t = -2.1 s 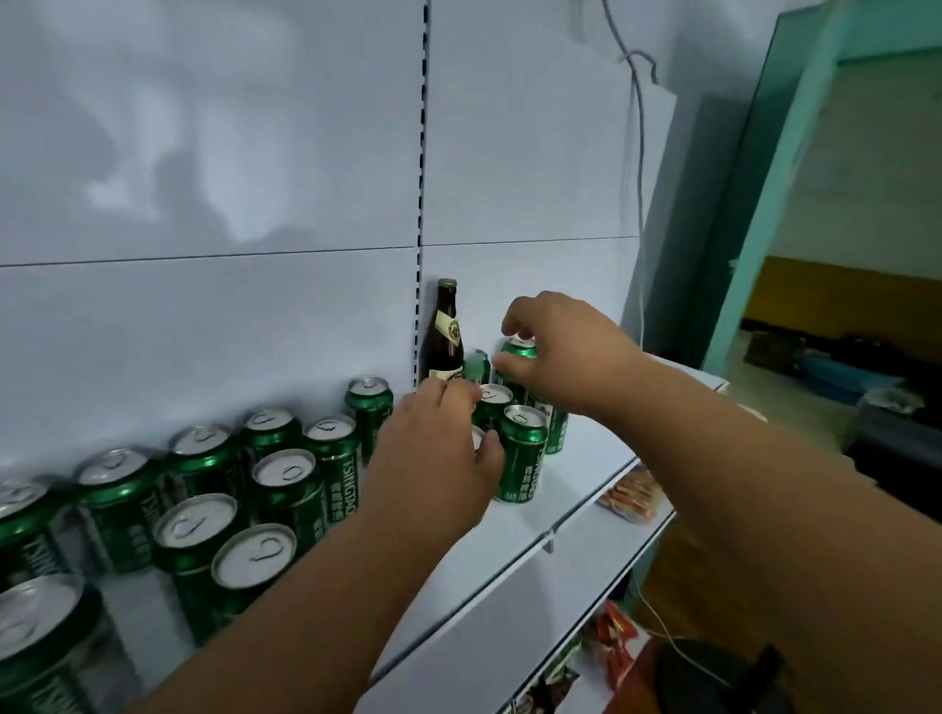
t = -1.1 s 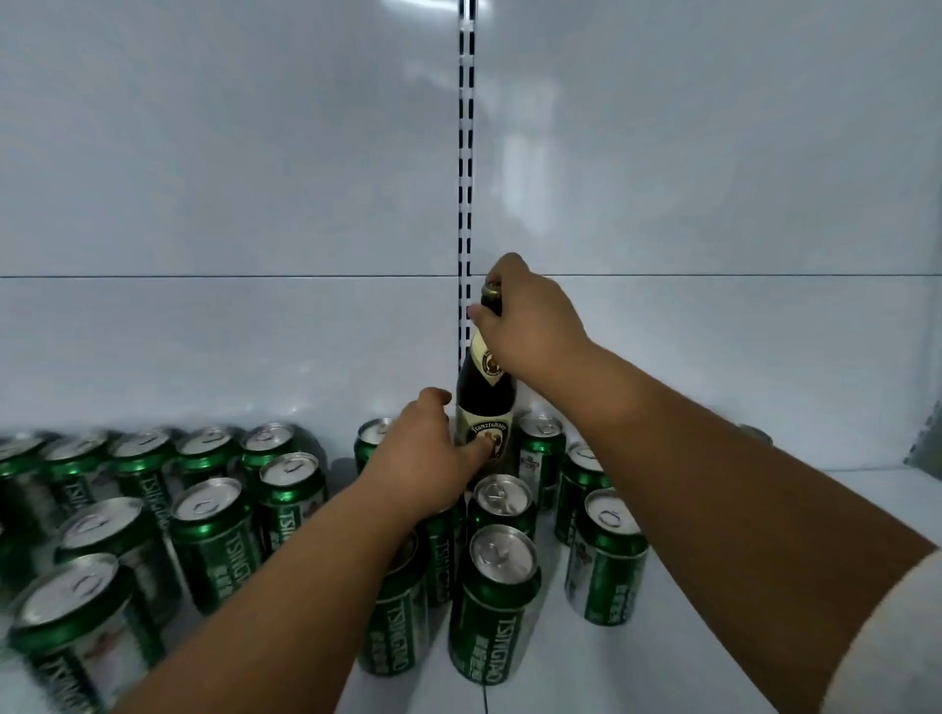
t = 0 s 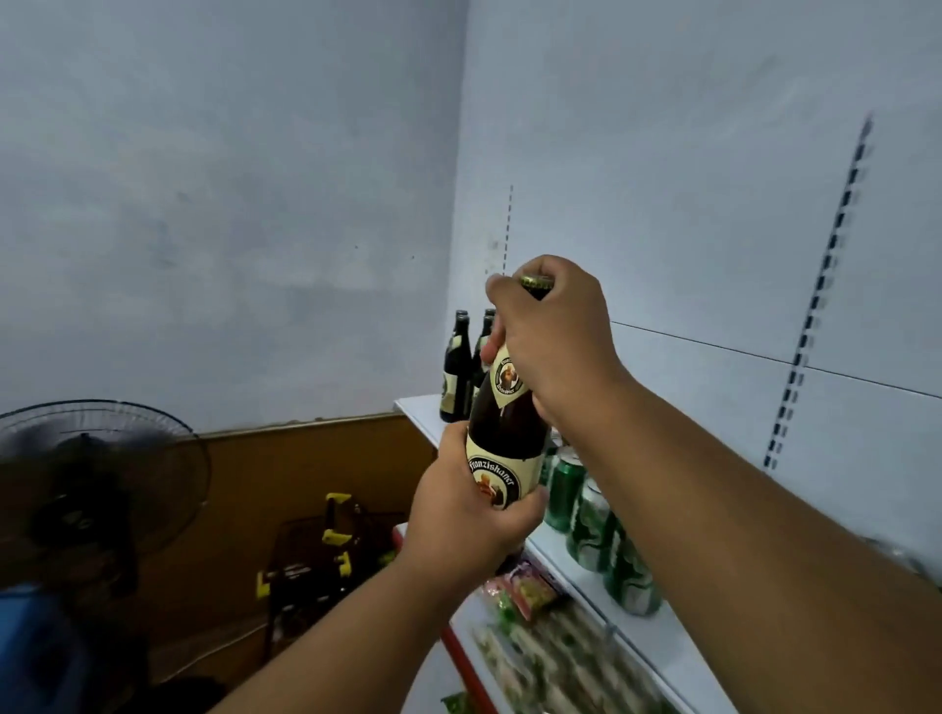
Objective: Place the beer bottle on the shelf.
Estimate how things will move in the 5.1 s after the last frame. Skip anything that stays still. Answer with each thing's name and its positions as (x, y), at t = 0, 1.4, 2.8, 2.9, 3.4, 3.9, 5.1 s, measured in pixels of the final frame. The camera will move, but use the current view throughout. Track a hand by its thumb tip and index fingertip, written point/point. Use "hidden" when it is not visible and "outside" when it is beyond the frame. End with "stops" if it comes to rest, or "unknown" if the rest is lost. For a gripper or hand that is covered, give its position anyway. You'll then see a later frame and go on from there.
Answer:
brown beer bottle with cream label: (508, 427) (480, 405) stops
brown beer bottle with cream label: hidden (510, 352) (510, 352) (510, 352) (510, 352) (507, 349) (476, 323)
left hand: (547, 495)/(496, 431) (468, 427)/(471, 404) (436, 316)/(438, 311) (444, 319)/(446, 317) (475, 358)/(482, 350) (478, 364)/(482, 344) (470, 349)/(472, 348)
right hand: (495, 282)/(504, 295) (477, 332)/(481, 343) (453, 295)/(460, 295) (457, 296)/(466, 294) (481, 314)/(486, 312) (493, 322)/(512, 319) (446, 299)/(459, 307)

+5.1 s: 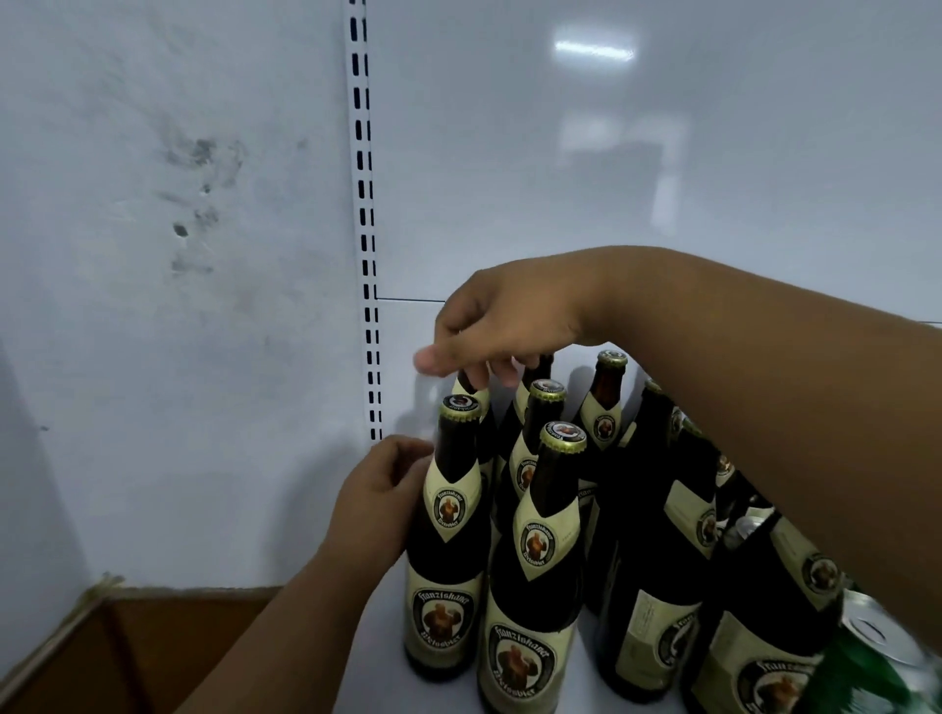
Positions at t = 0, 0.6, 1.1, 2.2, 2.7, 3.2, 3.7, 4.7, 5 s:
brown beer bottle with cream label: (446, 548) (453, 513) (467, 484) (538, 401) stops
brown beer bottle with cream label: (534, 581) (534, 581) (534, 581) (534, 583) (491, 560) (478, 540) (487, 543) stops
brown beer bottle with cream label: (527, 456) (527, 456) (527, 456) (559, 446) (529, 398) stops
brown beer bottle with cream label: (662, 574) (662, 574) (662, 574) (662, 574) (662, 574) (662, 574) (662, 574) (552, 521) (554, 516)
left hand: (432, 462)/(439, 459) (459, 539)/(437, 480) (474, 511)/(450, 458) (563, 645)/(532, 539) (516, 606)/(474, 536) (523, 599)/(459, 509) (584, 632)/(569, 604) (596, 626)/(583, 648) (596, 617)/(587, 640)
right hand: (414, 367)/(460, 380) (449, 408)/(467, 396) (463, 397)/(477, 378) (554, 410)/(548, 392) (474, 443)/(493, 430) (478, 432)/(461, 417) (553, 423)/(553, 396) (548, 438)/(589, 432) (550, 435)/(586, 421)

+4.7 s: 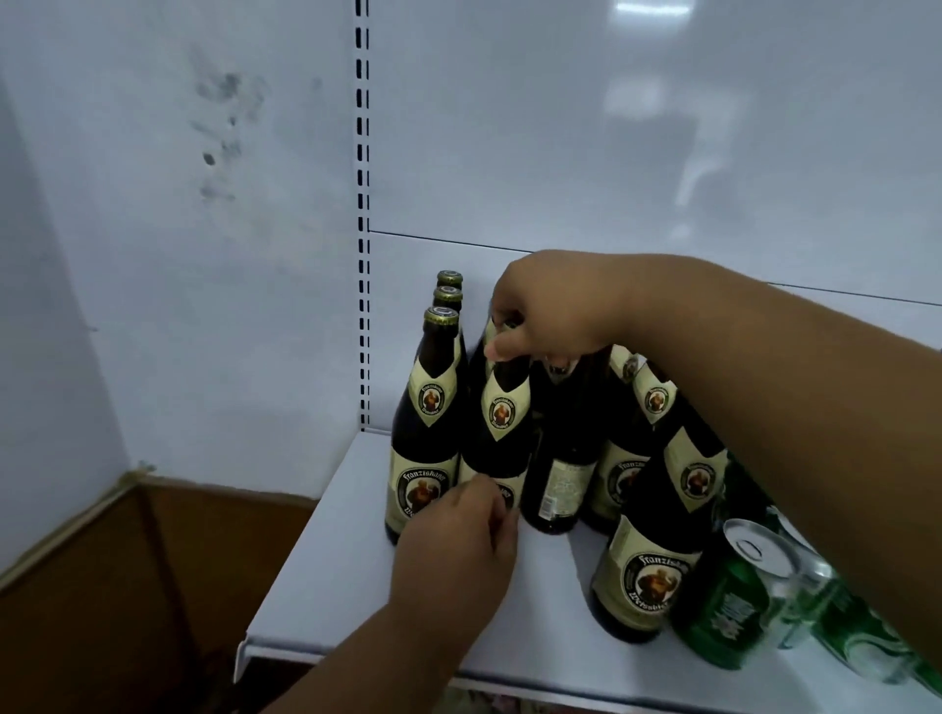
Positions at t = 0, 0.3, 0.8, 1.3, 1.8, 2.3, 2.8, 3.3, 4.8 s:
brown beer bottle with cream label: (659, 537) (659, 537) (659, 537) (659, 537) (659, 537) (659, 537) (659, 537) (659, 537) (669, 489)
brown beer bottle with cream label: (556, 375) (556, 375) (556, 375) (556, 375) (553, 362) (553, 351) (574, 303) stops
brown beer bottle with cream label: (567, 449) (567, 449) (567, 449) (576, 423) (573, 421) (563, 415) (564, 411) (562, 421) (572, 351)
left hand: (515, 519)/(494, 527) (513, 509)/(494, 518) (586, 352)/(569, 351) (581, 300)/(583, 274) (575, 322)/(577, 305) (569, 315)/(579, 294) (609, 326)/(594, 309) (592, 339)/(607, 330) (714, 413)/(744, 388)
right hand: (482, 349)/(522, 350) (480, 344)/(522, 342) (600, 321)/(593, 309) (589, 341)/(605, 316) (587, 366)/(592, 333) (568, 357)/(578, 332) (626, 333)/(628, 336) (630, 351)/(627, 359) (641, 519)/(676, 510)

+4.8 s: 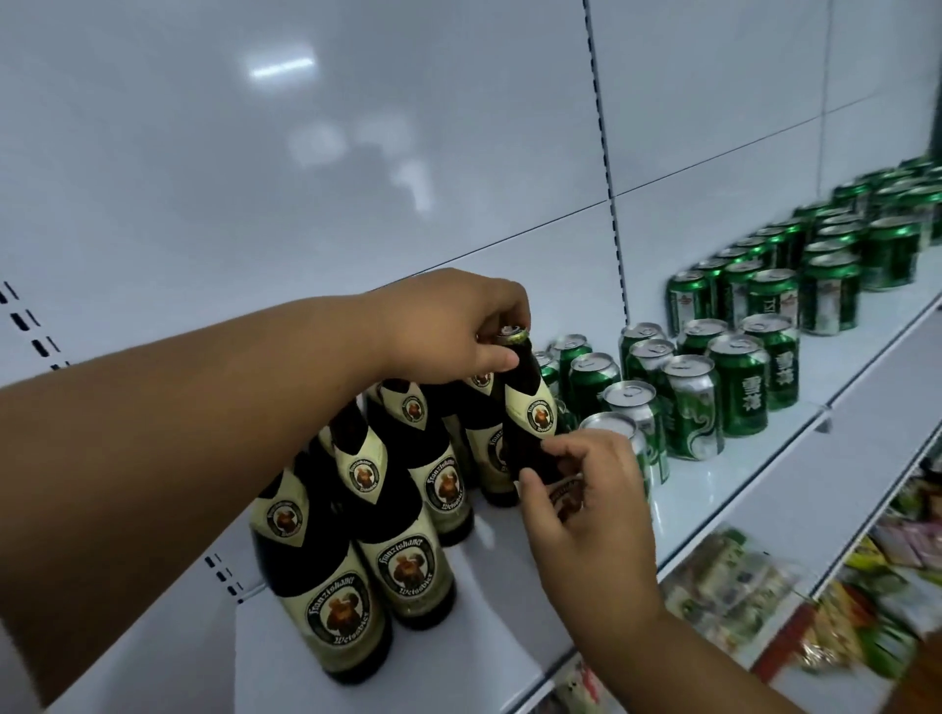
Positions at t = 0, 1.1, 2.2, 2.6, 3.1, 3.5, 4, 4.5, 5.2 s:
brown beer bottle with cream label: (533, 434) (454, 469) (450, 490) stops
brown beer bottle with cream label: (427, 360) (427, 360) (435, 369) (426, 361) (431, 341) stops
brown beer bottle with cream label: (489, 427) (489, 427) (486, 403) (478, 401) (481, 395) (487, 385) (466, 370) stops
brown beer bottle with cream label: (505, 334) (505, 334) (505, 334) (505, 334) (505, 334) (516, 359) (518, 269) (516, 422) (514, 442)
left hand: (518, 360)/(524, 329) (428, 373)/(419, 354) (432, 321)/(419, 320) (426, 320)/(415, 316) (468, 330)/(454, 321) (463, 328)/(453, 316) (509, 166)/(495, 171) (506, 318)/(506, 313) (519, 331)/(521, 326)
right hand: (525, 475)/(541, 449) (440, 495)/(467, 435) (459, 364)/(484, 356) (442, 369)/(470, 359) (507, 334)/(508, 329) (491, 339)/(507, 328) (465, 218)/(502, 210) (486, 369)/(516, 352) (536, 410)/(539, 389)

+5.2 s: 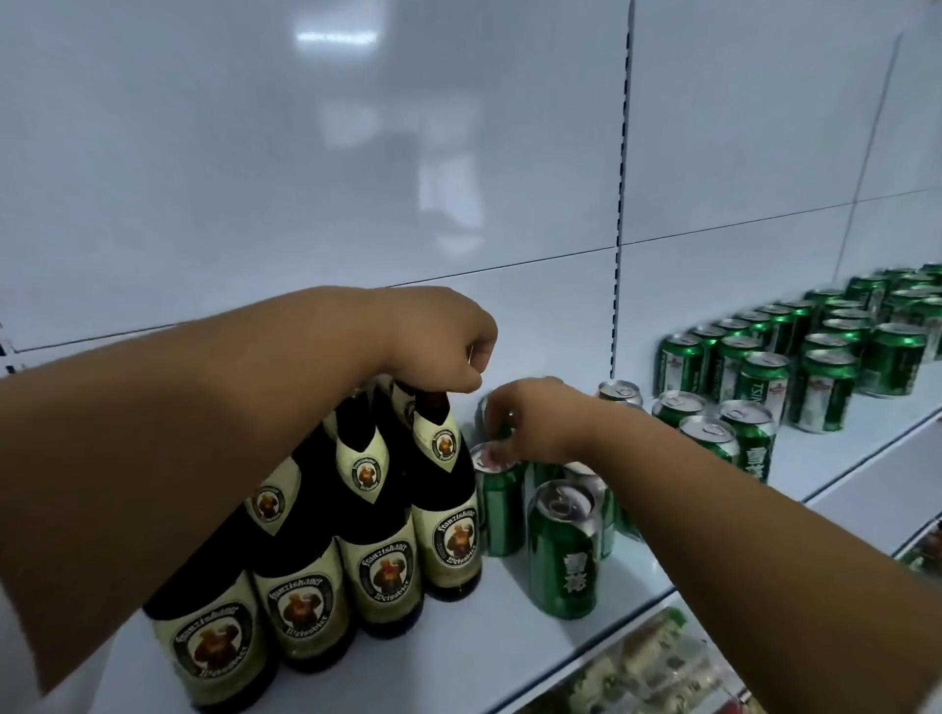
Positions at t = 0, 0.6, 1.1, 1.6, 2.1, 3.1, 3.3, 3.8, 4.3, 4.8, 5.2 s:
brown beer bottle with cream label: (206, 611) (206, 611) (206, 611) (206, 611) (206, 611) (196, 573) stops
brown beer bottle with cream label: (443, 493) (443, 493) (443, 493) (443, 493) (444, 495) (441, 487) (440, 487) (444, 474) stops
green beer can with silver top: (499, 498) (522, 460) (519, 444) stops
green beer can with white characters: (564, 548) (564, 548) (563, 555) (526, 528) (544, 501) stops
left hand: (477, 375)/(481, 370) (488, 376)/(487, 383) (457, 406)/(470, 372) (459, 502)/(465, 462) (319, 569)/(304, 527) (254, 598)/(131, 572) (241, 619)/(159, 586) (238, 633)/(158, 603) (231, 637)/(152, 587) (317, 643)/(292, 663) (342, 608)/(309, 657)
right hand: (483, 458)/(493, 435) (513, 453)/(516, 427) (570, 556)/(522, 501) (511, 510)/(486, 457) (418, 461)/(422, 430) (408, 467)/(451, 407) (416, 489)/(438, 427) (406, 524)/(431, 470) (310, 622)/(288, 556) (401, 578)/(396, 539) (394, 576)/(399, 541)

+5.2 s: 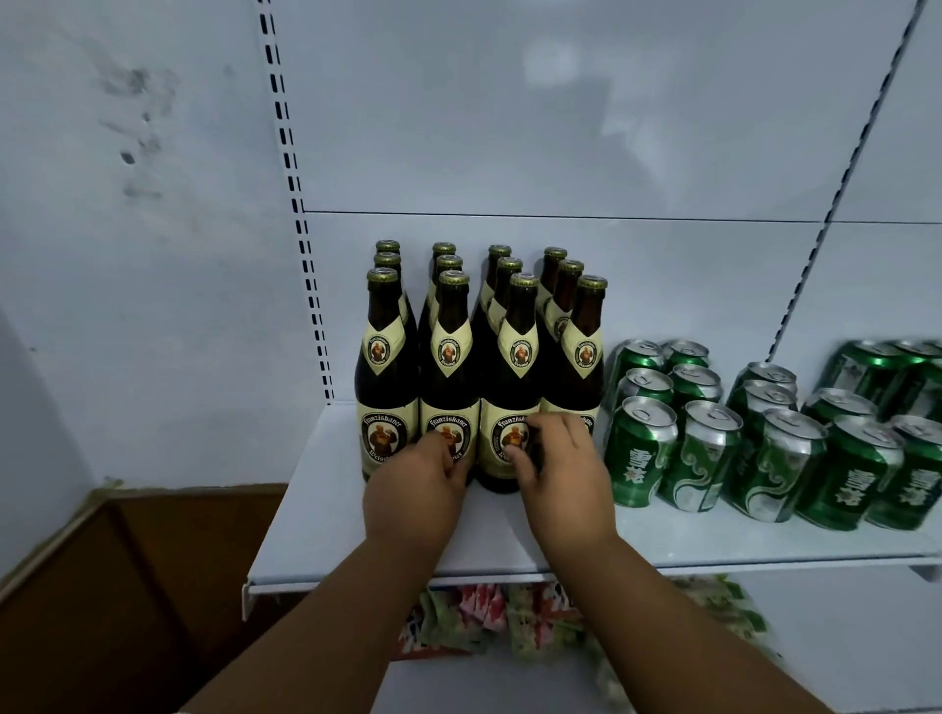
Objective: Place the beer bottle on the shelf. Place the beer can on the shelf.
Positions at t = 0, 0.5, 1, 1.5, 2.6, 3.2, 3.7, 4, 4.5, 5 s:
green beer can with white characters: (637, 450) (637, 450) (637, 450) (637, 450) (637, 450) (637, 450) (637, 450) (629, 440) (624, 454) (620, 468)
left hand: (470, 454)/(441, 475) (470, 457)/(450, 475) (525, 441)/(504, 453) (348, 352)/(339, 354) (336, 327)/(337, 304) (479, 380)/(476, 344) (646, 397)/(629, 378) (674, 433)/(648, 405) (681, 422)/(670, 394) (658, 358)/(652, 338)
right hand: (514, 446)/(524, 422) (519, 438)/(533, 437) (576, 405)/(595, 356) (626, 271)/(583, 303) (608, 285)/(580, 311) (643, 330)/(635, 316) (690, 368)/(677, 354) (703, 408)/(692, 388) (712, 434)/(703, 404) (706, 348)/(713, 344)

